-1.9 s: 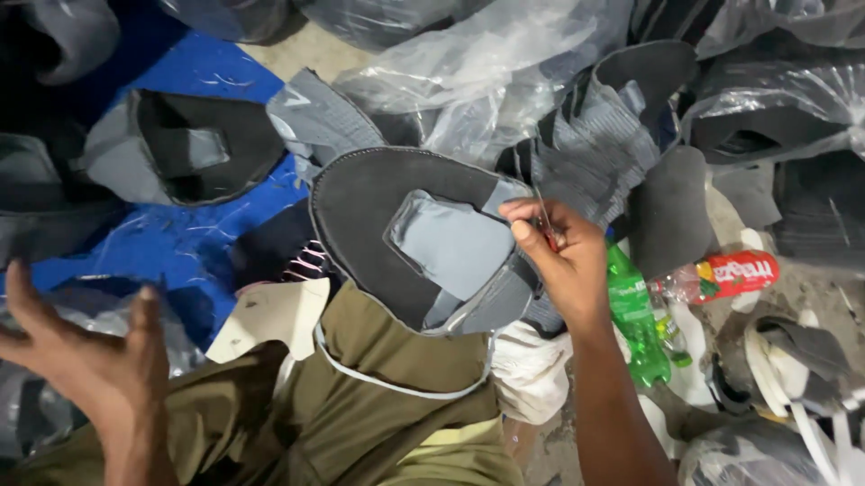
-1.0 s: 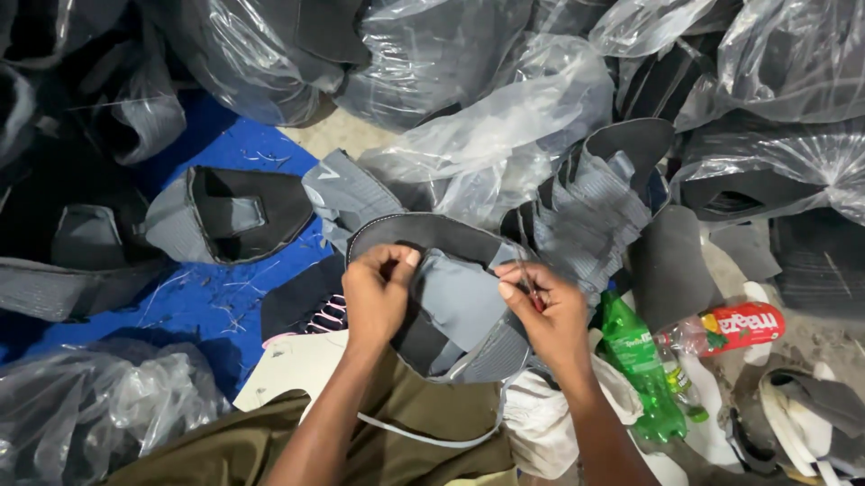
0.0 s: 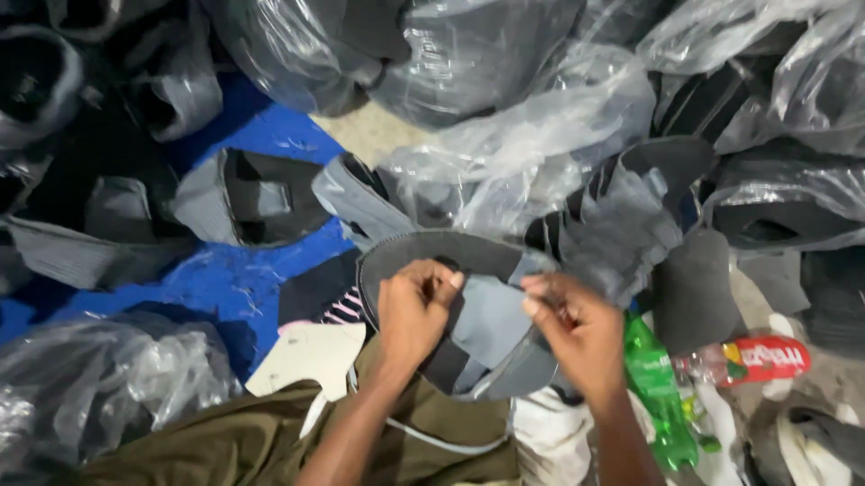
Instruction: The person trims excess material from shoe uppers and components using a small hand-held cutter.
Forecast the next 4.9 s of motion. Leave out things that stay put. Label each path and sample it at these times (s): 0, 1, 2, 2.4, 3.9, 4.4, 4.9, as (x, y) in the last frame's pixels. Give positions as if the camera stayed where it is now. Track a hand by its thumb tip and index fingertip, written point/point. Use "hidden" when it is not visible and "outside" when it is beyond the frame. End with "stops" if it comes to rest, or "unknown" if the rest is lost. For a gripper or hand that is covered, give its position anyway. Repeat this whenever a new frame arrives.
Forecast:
grey and black shoe upper: (466, 311) (447, 311) (448, 311) (451, 313) (450, 303) (458, 295) (456, 292)
red-handled thread snips: (561, 311) (476, 289) (473, 289) (476, 303) (482, 325) (448, 328) (442, 326)
left hand: (457, 275)/(447, 281) (422, 263)/(420, 276) (416, 269)/(417, 282) (413, 270)/(415, 283) (384, 318)/(398, 321) (398, 354)/(405, 356) (406, 358)/(404, 364)
right hand: (532, 301)/(535, 291) (464, 305)/(476, 273) (459, 300)/(478, 283) (463, 317)/(478, 290) (463, 345)/(472, 302) (436, 349)/(445, 312) (429, 350)/(437, 310)

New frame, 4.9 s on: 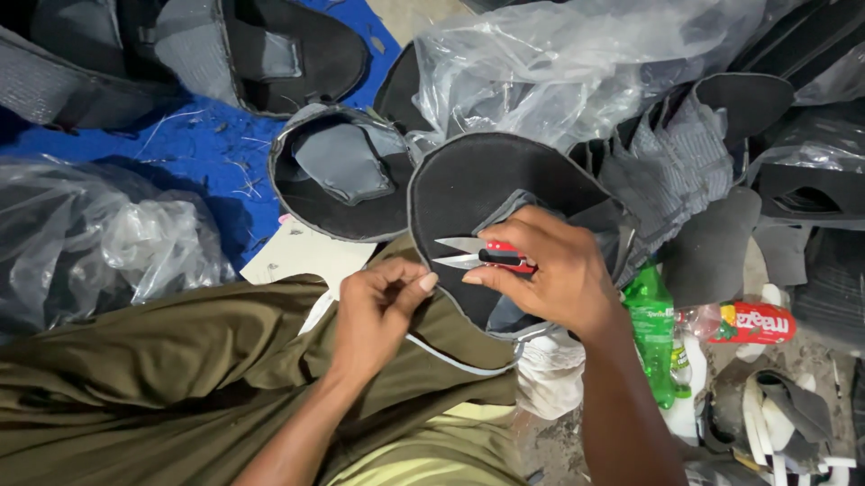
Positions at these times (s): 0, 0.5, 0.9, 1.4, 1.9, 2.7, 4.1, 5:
grey and black shoe upper: (507, 219) (506, 226) (513, 227) (517, 229) (517, 251) (491, 258) (543, 358) (660, 255)
red-handled thread snips: (489, 255) (462, 274) (457, 281) (441, 279) (632, 217) hidden (672, 278) (658, 307)
left hand: (432, 280)/(427, 285) (404, 286)/(396, 295) (406, 288)/(396, 296) (383, 286)/(373, 291) (433, 281)/(422, 277) (377, 252)/(391, 207) (469, 355)/(481, 313) (576, 269)/(562, 255)
right hand: (469, 278)/(487, 235) (455, 300)/(468, 259) (463, 304)/(474, 267) (458, 300)/(467, 271) (602, 218)/(630, 193) (639, 255)/(639, 242) (712, 314)/(688, 301) (595, 339)/(609, 325)

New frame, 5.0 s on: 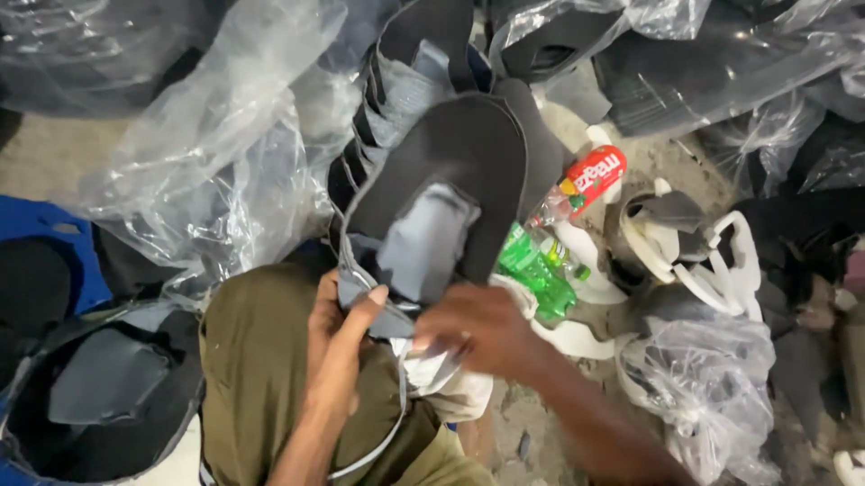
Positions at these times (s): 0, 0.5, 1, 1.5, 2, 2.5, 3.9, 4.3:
grey and black shoe upper: (432, 216) (402, 196) (335, 184) (294, 206) (291, 242) (281, 239) (271, 247) (272, 244)
red-handled thread snips: (479, 247) (489, 256) (453, 269) (430, 265) (397, 269) (399, 260) (386, 298) (381, 300)
left hand: (372, 290)/(368, 272) (362, 285)/(354, 266) (248, 249)/(211, 234) (210, 224)/(164, 234) (245, 239)/(148, 232) (341, 308)/(348, 286) (332, 303)/(336, 293) (335, 309)/(338, 295)
right hand: (436, 331)/(430, 318) (459, 275)/(490, 264) (417, 273)/(425, 273) (396, 273)/(399, 286) (366, 279)/(363, 288) (372, 273)/(376, 283) (371, 319)/(390, 297) (365, 323)/(388, 300)

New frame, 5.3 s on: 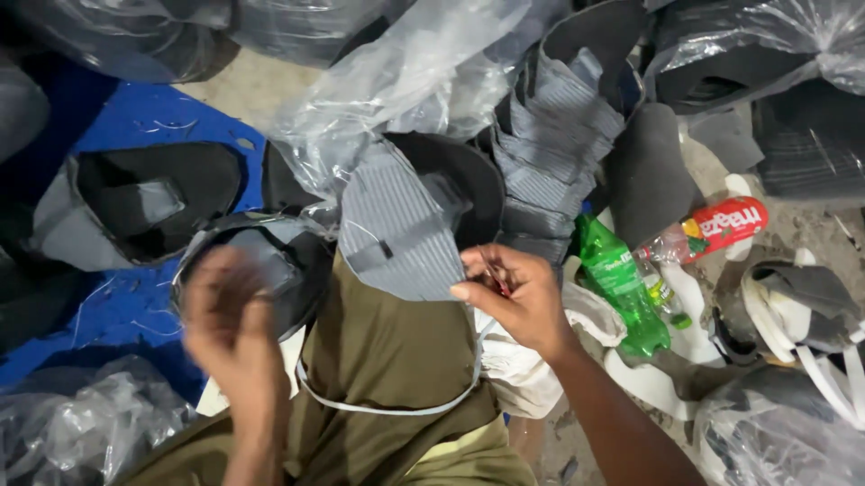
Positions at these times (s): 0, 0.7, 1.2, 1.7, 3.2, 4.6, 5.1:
grey and black shoe upper: (419, 216) (404, 217) (396, 221) (389, 216) (360, 221) (346, 215) (354, 216)
red-handled thread snips: (495, 274) (495, 257) (495, 256) (488, 253) (468, 257) (427, 275) (424, 266)
left hand: (263, 283)/(240, 259) (358, 277)/(350, 264) (346, 276)/(334, 279) (357, 316)/(356, 293) (332, 268)/(320, 278) (365, 258)/(358, 265) (331, 252)/(332, 259)
right hand: (459, 289)/(463, 263) (474, 280)/(471, 262) (471, 278)/(469, 257) (467, 272)/(460, 254) (433, 294)/(439, 222) (423, 295)/(423, 257) (417, 288)/(419, 251)

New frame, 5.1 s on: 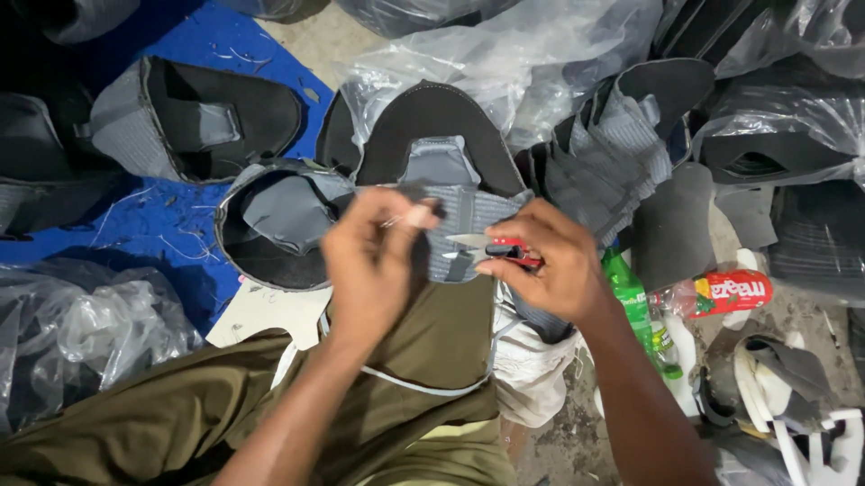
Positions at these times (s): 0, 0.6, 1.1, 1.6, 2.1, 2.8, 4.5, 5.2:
grey and black shoe upper: (441, 182) (438, 183) (459, 170) (477, 171) (488, 170) (493, 173) (659, 107) (633, 109)
grey and black shoe upper: (286, 223) (286, 223) (286, 223) (286, 223) (286, 223) (286, 223) (286, 223) (303, 248)
red-handled thread snips: (495, 247) (505, 249) (544, 241) (563, 250) (537, 231) (550, 233) hidden (317, 185)
left hand: (417, 209)/(416, 216) (422, 265)/(416, 262) (449, 284)/(446, 267) (470, 290)/(466, 267) (497, 295)/(488, 282) (503, 297)/(479, 297) unknown
right hand: (481, 267)/(494, 232) (482, 266)/(501, 235) (514, 252)/(539, 223) (524, 262)/(548, 212) (507, 240)/(538, 199) (519, 239)/(552, 204) (654, 144)/(655, 137) (321, 211)/(329, 190)

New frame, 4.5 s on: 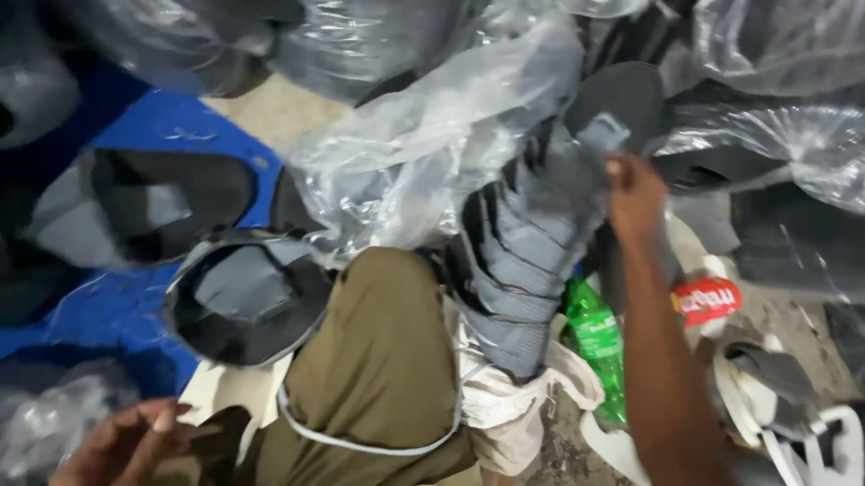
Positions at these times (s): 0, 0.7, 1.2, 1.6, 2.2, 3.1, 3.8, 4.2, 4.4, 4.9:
grey and black shoe upper: (601, 138) (568, 149) stops
grey and black shoe upper: (249, 294) (265, 311) (16, 273) (81, 227) (47, 266) (136, 233) (115, 241) (122, 252) (125, 253) (100, 256)
red-handled thread snips: hidden (282, 242) (238, 172) (253, 163) (215, 194) (296, 190) (290, 201) (282, 212) (284, 212) (274, 218)
right hand: (605, 170)/(605, 163) (288, 268)/(295, 245) (210, 188)/(203, 175) (219, 195)/(249, 192) (188, 224)/(184, 221) (268, 205)/(302, 211) (263, 222)/(301, 224) (256, 237)/(293, 238) (256, 237)/(282, 239) (244, 240)/(275, 240)

